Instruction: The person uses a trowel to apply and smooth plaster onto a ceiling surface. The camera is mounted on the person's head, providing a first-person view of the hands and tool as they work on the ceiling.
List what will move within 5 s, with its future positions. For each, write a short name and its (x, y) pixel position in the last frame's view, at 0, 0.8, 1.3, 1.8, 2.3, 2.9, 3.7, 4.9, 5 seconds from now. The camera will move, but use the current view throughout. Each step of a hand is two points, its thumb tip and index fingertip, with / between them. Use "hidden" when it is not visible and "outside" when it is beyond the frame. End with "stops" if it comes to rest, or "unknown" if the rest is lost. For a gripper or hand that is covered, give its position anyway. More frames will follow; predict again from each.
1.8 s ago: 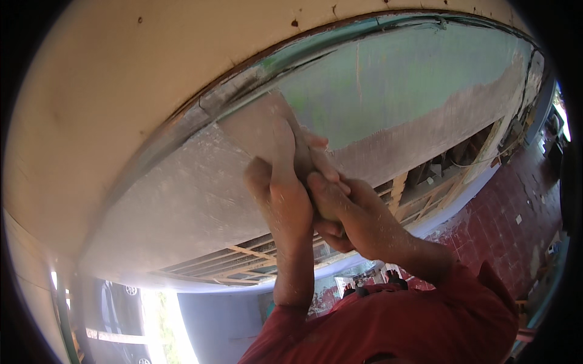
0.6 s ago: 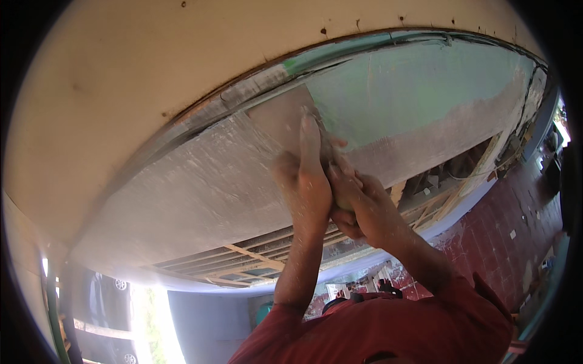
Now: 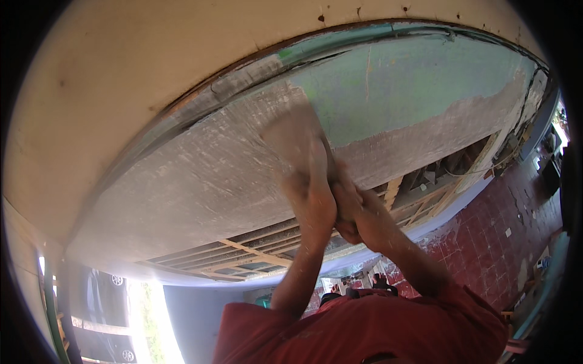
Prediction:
wide metal scraper with yellowish handle: (311, 153) (311, 138) (313, 142) (322, 153) (325, 173) (330, 185) (327, 177) (308, 131) (315, 162)
left hand: (318, 145)/(341, 167) (317, 133)/(342, 158) (319, 138)/(347, 166) (329, 149)/(348, 174) (333, 162)/(350, 184) (334, 169)/(353, 191) (333, 157)/(353, 181) (314, 121)/(341, 149) (320, 145)/(343, 169)
right hand: (337, 187)/(321, 187) (337, 174)/(323, 181) (339, 178)/(324, 183) (344, 187)/(330, 190) (344, 199)/(332, 192) (347, 206)/(337, 209) (346, 201)/(334, 205) (340, 172)/(320, 175) (342, 189)/(324, 188)

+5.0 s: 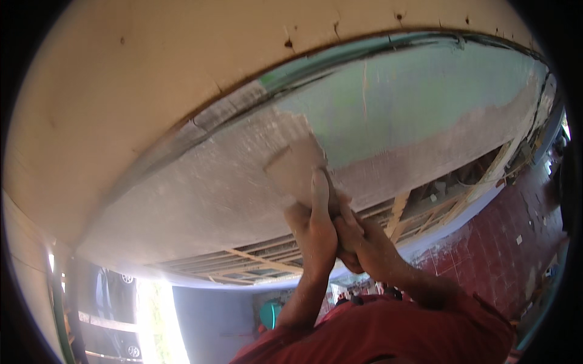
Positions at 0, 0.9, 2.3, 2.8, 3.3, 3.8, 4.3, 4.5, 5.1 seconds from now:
wide metal scraper with yellowish handle: (311, 187) (293, 171) (299, 163) (306, 181) (301, 146) (302, 172) (293, 146) (337, 218) (325, 214)
left hand: (313, 172)/(339, 195) (292, 147)/(331, 177) (297, 170)/(334, 178) (300, 178)/(336, 188) (293, 154)/(333, 169) (291, 168)/(330, 178) (283, 148)/(319, 166) (333, 217)/(348, 226) (320, 210)/(335, 223)
right hand: (337, 216)/(322, 211) (326, 207)/(307, 208) (335, 198)/(330, 222) (339, 207)/(332, 232) (338, 187)/(331, 218) (334, 199)/(325, 228) (328, 180)/(324, 213) (348, 229)/(343, 244) (341, 227)/(327, 238)

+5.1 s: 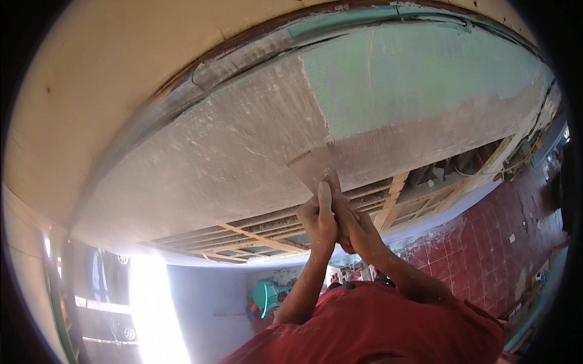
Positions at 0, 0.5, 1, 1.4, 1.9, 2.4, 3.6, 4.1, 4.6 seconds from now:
wide metal scraper with yellowish handle: (323, 185) (331, 198) (402, 242) (365, 204) (316, 172) (314, 172) (323, 186) (323, 161) (323, 166)
left hand: (319, 180)/(333, 195) (329, 205)/(336, 216) (322, 248)/(313, 241) (353, 219)/(359, 211) (325, 171)/(346, 187) (321, 168)/(342, 187) (327, 177)/(344, 188) (328, 157)/(340, 172) (328, 153)/(345, 169)
right hand: (339, 198)/(325, 210) (346, 220)/(339, 229) (406, 250)/(413, 254) (382, 221)/(375, 239) (339, 196)/(326, 209) (332, 200)/(322, 210) (338, 202)/(327, 215) (337, 184)/(326, 183) (342, 180)/(332, 208)

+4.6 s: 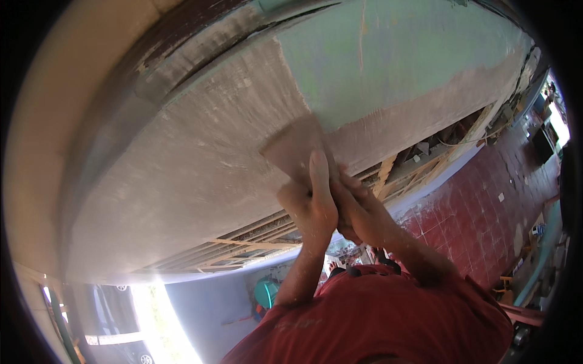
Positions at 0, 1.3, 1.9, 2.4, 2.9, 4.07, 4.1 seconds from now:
wide metal scraper with yellowish handle: (311, 167) (297, 116) (310, 152) (294, 109) (287, 115) (300, 98) (300, 108)
left hand: (314, 151)/(335, 165) (298, 98)/(339, 120) (309, 120)/(340, 139) (292, 88)/(333, 116) (283, 82)/(327, 108) (292, 61)/(340, 96) (294, 67)/(339, 100)
right hand: (334, 178)/(327, 211) (334, 141)/(329, 184) (336, 162)/(314, 169) (330, 131)/(329, 186) (322, 131)/(334, 194) (335, 116)/(350, 179) (335, 120)/(349, 181)

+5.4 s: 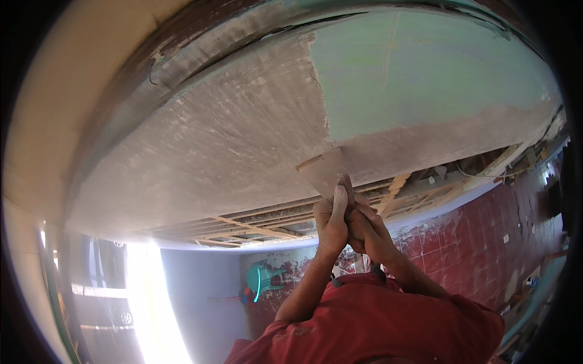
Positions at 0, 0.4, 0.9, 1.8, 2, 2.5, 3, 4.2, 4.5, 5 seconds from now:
wide metal scraper with yellowish handle: (333, 185) (309, 197) (306, 178) (297, 180) (297, 185) (296, 182) (294, 184) (305, 152) (307, 150) (309, 120)
left hand: (336, 186)/(358, 203) (317, 189)/(332, 199) (317, 177)/(324, 198) (311, 178)/(318, 197) (312, 179)/(317, 200) (310, 177)/(314, 199) (311, 175)/(317, 193) (322, 127)/(337, 155) (320, 121)/(337, 149) (315, 87)/(343, 127)
right hand: (353, 208)/(341, 207) (327, 216)/(312, 199) (321, 205)/(307, 185) (314, 210)/(295, 240) (313, 212)/(292, 243) (307, 212)/(288, 238) (307, 213)/(290, 233) (332, 189)/(312, 211) (338, 183)/(325, 229) (348, 160)/(334, 218)

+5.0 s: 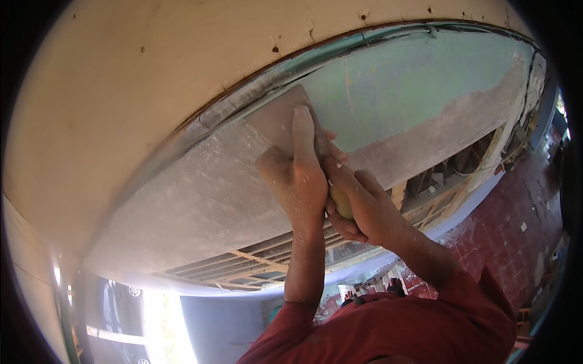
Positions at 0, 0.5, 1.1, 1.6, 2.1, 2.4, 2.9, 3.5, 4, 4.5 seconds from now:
wide metal scraper with yellowish handle: (303, 143) (305, 148) (343, 211) (344, 199) (333, 208) (335, 212) (333, 204) (329, 192) (325, 186) (330, 195)
left hand: (304, 120)/(329, 144) (306, 118)/(331, 143) (343, 204)/(361, 219) (340, 199)/(364, 207) (302, 214)/(351, 201) (309, 221)/(355, 205) (305, 212)/(355, 197) (302, 199)/(354, 185) (293, 193)/(347, 174) (303, 201)/(349, 190)
right hand: (335, 165)/(334, 214) (338, 165)/(339, 212) (362, 221)/(355, 232) (361, 217)/(349, 225) (346, 218)/(344, 237) (347, 221)/(349, 242) (344, 213)/(350, 243) (342, 199)/(354, 232) (340, 195)/(353, 233) (341, 231)/(351, 214)

